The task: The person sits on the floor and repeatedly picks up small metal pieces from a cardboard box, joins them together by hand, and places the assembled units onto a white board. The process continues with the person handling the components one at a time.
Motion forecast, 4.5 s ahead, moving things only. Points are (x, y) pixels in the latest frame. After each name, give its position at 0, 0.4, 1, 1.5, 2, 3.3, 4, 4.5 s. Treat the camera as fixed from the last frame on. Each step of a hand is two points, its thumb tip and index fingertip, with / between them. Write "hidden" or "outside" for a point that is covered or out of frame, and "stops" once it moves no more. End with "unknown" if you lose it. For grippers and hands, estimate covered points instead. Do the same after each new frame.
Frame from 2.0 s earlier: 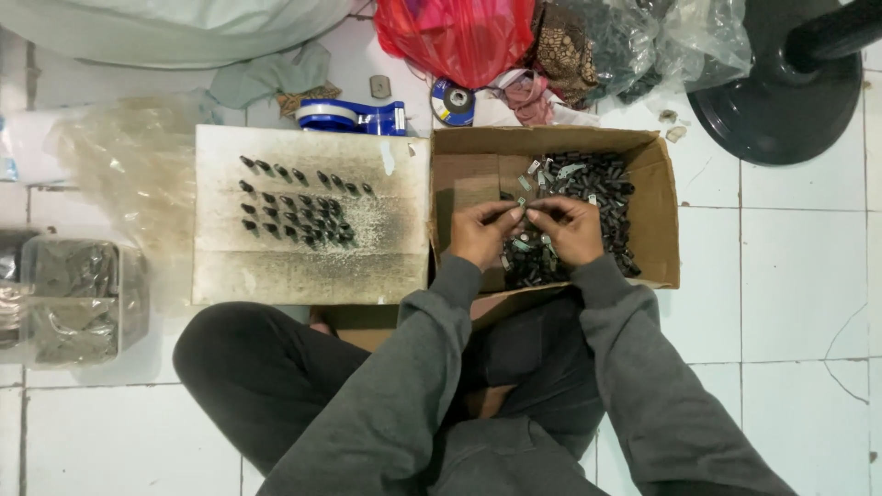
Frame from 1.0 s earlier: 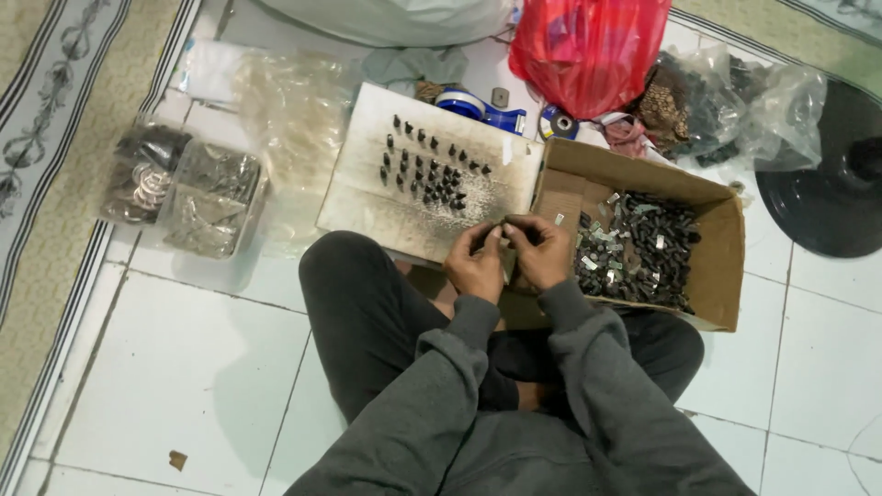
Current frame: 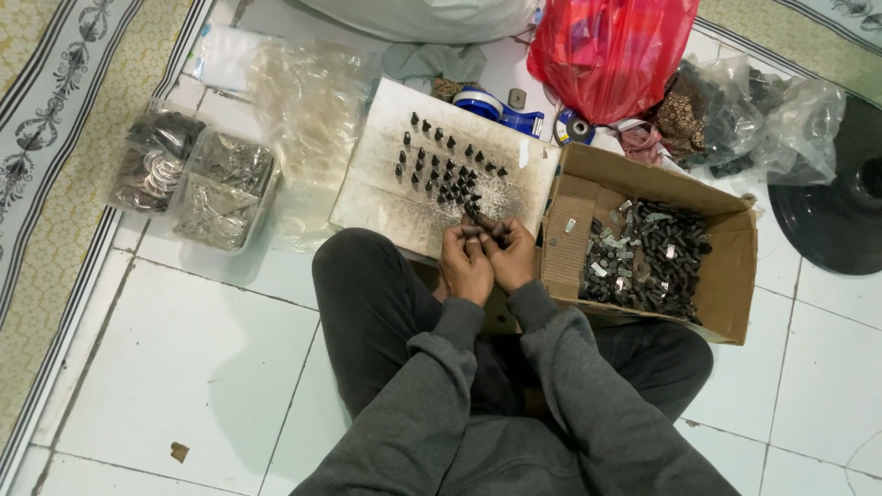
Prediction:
small black metal clip: hidden hidden hidden hidden (608, 225) (462, 226) (457, 217) hidden
left hand: (470, 240)/(472, 235) (506, 252)/(505, 246) (591, 249)/(591, 241) (585, 241)/(581, 237) (605, 223)/(595, 220) (456, 241)/(450, 234) (446, 233)/(445, 227) (503, 254)/(498, 249)
right hand: (484, 236)/(497, 236) (509, 252)/(520, 249) (626, 248)/(632, 241) (587, 233)/(596, 223) (611, 227)/(616, 223) (475, 238)/(475, 234) (467, 235)/(463, 234) (516, 252)/(517, 248)

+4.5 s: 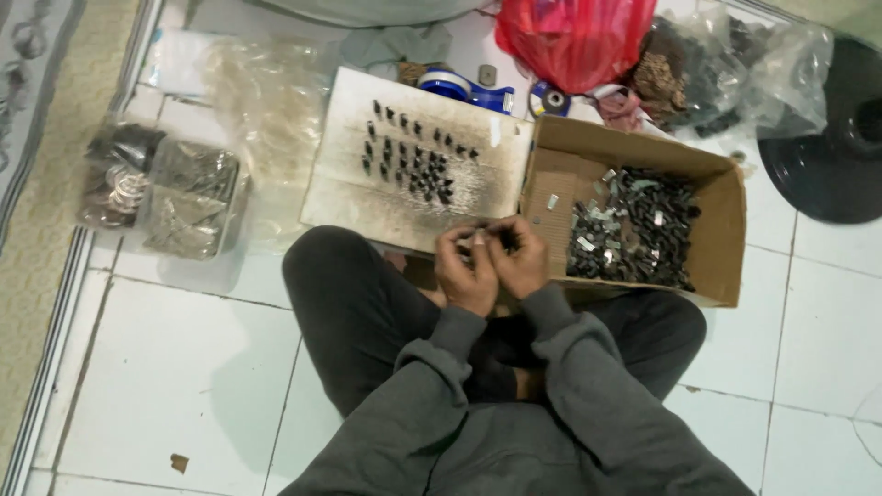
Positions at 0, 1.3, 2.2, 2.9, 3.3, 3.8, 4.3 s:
small black metal clip: hidden hidden (568, 199) (535, 221) (542, 228) (494, 192) (472, 160)
left hand: (476, 238)/(471, 234) (579, 205)/(581, 202) (563, 200)/(563, 191) (536, 224)/(528, 216) (539, 230)/(533, 219) (485, 209)/(486, 195) (479, 209)/(485, 194)
right hand: (492, 235)/(492, 230) (600, 210)/(596, 201) (593, 197)/(598, 191) (543, 224)/(550, 218) (547, 234)/(550, 222) (498, 197)/(502, 187) (489, 180)/(496, 168)

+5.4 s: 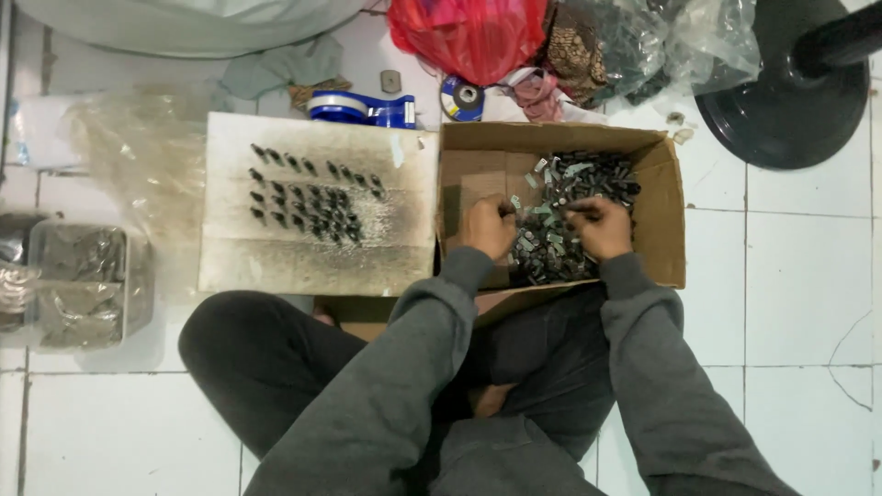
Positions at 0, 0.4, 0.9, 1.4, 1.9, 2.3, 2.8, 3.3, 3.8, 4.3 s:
small black metal clip: hidden hidden hidden hidden hidden (512, 215) (448, 240) (438, 253) (441, 261) (434, 253)
left hand: (510, 215)/(511, 210) (509, 226)/(511, 220) (516, 241)/(514, 232) (536, 253)/(537, 256) (541, 247)/(538, 239) (509, 223)/(509, 211) (443, 244)/(438, 233) (433, 261)/(425, 248) (438, 264)/(431, 250) (428, 256)/(425, 242)
right hand: (572, 214)/(572, 206) (524, 224)/(523, 215) (521, 229)/(519, 217) (564, 218)/(560, 214) (575, 206)/(576, 201) (546, 210)/(553, 199) (460, 242)/(470, 232) (448, 252)/(453, 243) (449, 264)/(447, 255) (440, 258)/(443, 241)

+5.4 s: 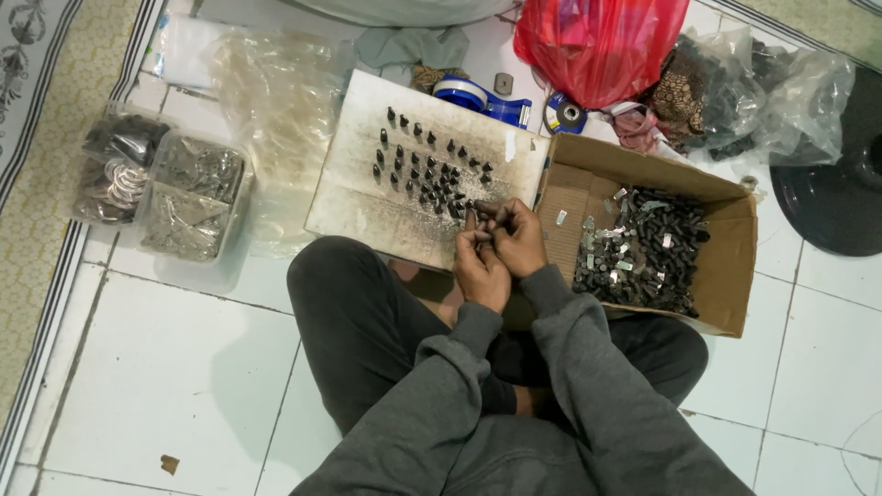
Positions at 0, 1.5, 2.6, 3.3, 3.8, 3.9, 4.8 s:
small black metal clip: hidden hidden hidden (600, 207) (564, 216) (559, 218) (547, 232)
left hand: (477, 242)/(482, 237) (603, 234)/(603, 231) (566, 206)/(559, 207) (600, 210)/(597, 208) (558, 219)/(550, 210) (554, 223)/(546, 212) (545, 231)/(537, 220)
right hand: (488, 221)/(495, 220) (593, 250)/(591, 254) (583, 253)/(587, 247) (631, 214)/(639, 210) (575, 216)/(581, 209) (569, 219)/(576, 213) (555, 241)/(556, 229)

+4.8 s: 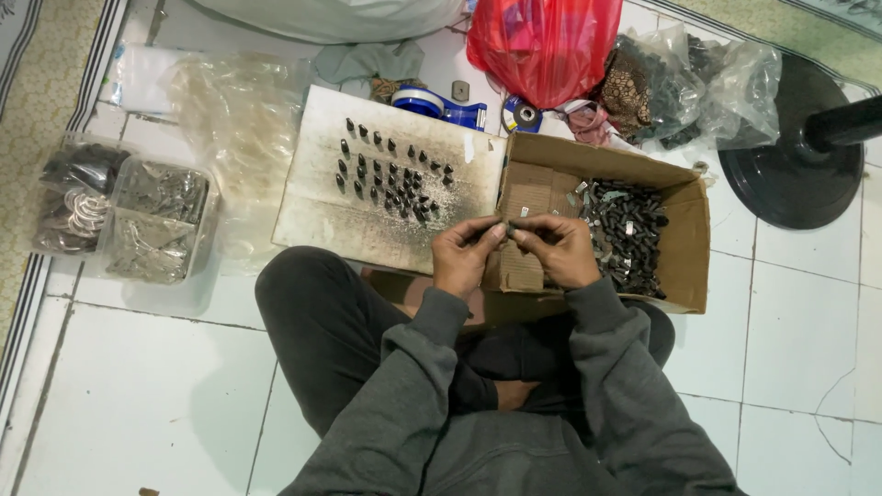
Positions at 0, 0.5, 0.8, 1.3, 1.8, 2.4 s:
small black metal clip: (506, 226) (509, 230) (510, 233) (487, 233) (448, 230) (439, 228)
left hand: (503, 224)/(495, 215) (503, 227)/(498, 219) (507, 230)/(502, 223) (482, 237)/(467, 230) (441, 243)/(435, 239) (435, 252)/(432, 245)
right hand: (514, 234)/(514, 222) (510, 235)/(513, 223) (510, 239)/(516, 226) (491, 234)/(493, 225) (458, 229)/(459, 217) (456, 233)/(460, 226)

